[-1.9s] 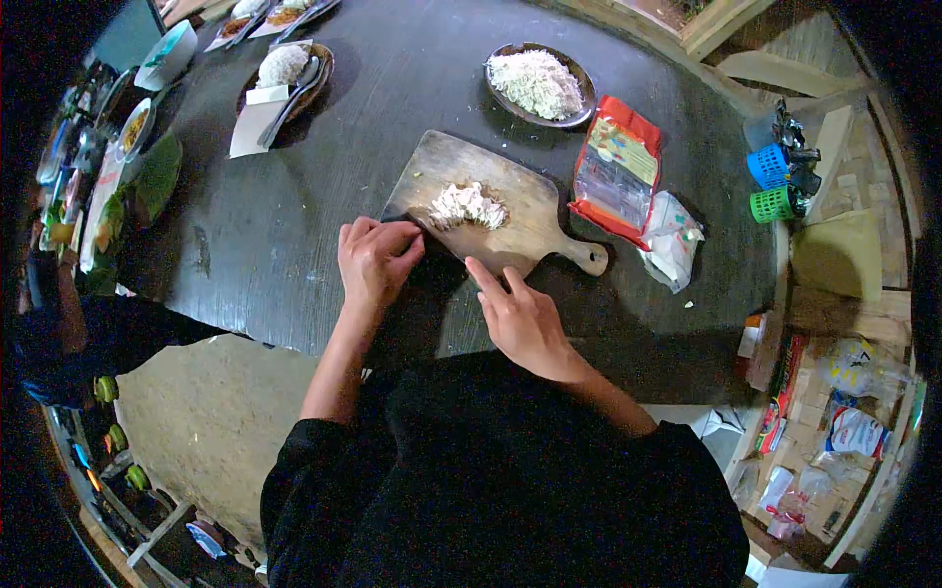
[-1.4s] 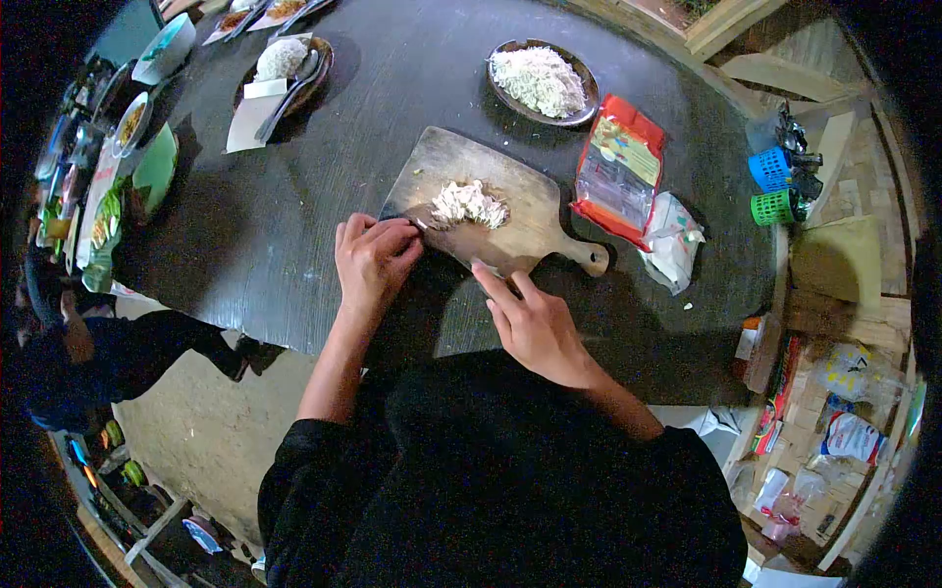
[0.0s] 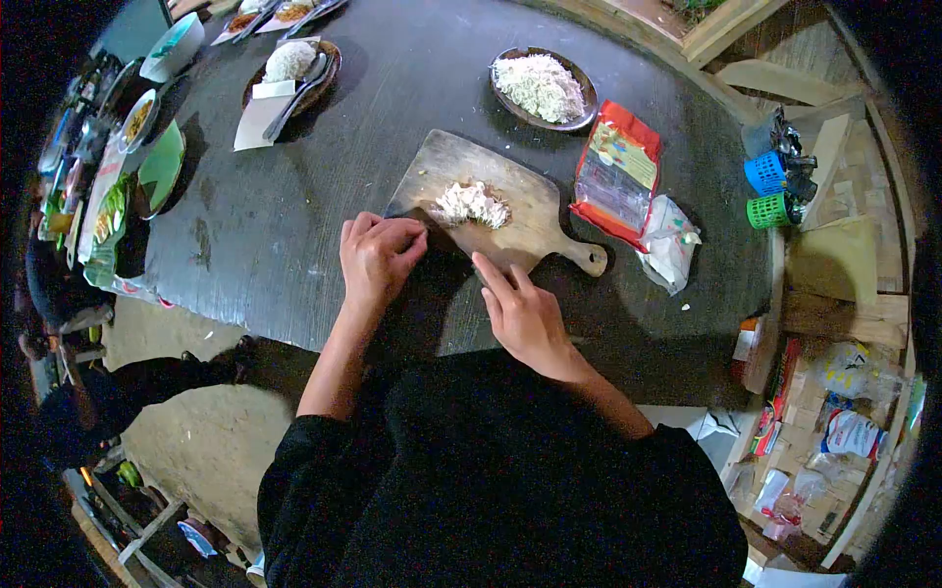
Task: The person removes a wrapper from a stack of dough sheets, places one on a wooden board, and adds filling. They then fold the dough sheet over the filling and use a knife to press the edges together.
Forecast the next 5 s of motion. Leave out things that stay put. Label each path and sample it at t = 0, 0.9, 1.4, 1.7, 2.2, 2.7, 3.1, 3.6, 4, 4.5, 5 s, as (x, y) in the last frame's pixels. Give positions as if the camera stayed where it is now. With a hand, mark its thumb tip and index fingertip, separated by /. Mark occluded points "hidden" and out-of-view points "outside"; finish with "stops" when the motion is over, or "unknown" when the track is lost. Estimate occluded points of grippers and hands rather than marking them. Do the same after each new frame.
kitchen knife: (462, 247) (468, 252) (470, 268) (463, 252) (473, 264) (461, 251) (473, 259) (459, 246) (495, 239) (475, 261) (466, 250)
right hand: (487, 294)/(478, 252) (488, 295)/(484, 253) (490, 316)/(483, 272) (483, 300)/(480, 258) (489, 313)/(487, 268) (482, 305)/(477, 258) (490, 305)/(487, 260) (479, 299)/(475, 256) (505, 280)/(511, 238) (489, 310)/(489, 263) (483, 304)/(481, 257)

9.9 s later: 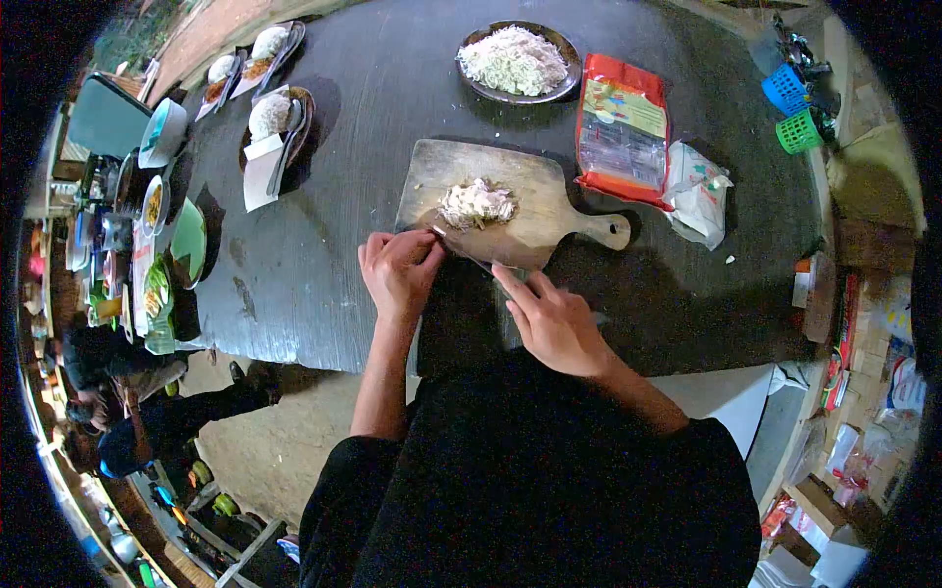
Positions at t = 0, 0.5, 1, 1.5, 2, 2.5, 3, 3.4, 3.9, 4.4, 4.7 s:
kitchen knife: (481, 262) (479, 248) (473, 256) (480, 252) (467, 247) (475, 260) (472, 247) (473, 259) (483, 250) (470, 255) (470, 247)

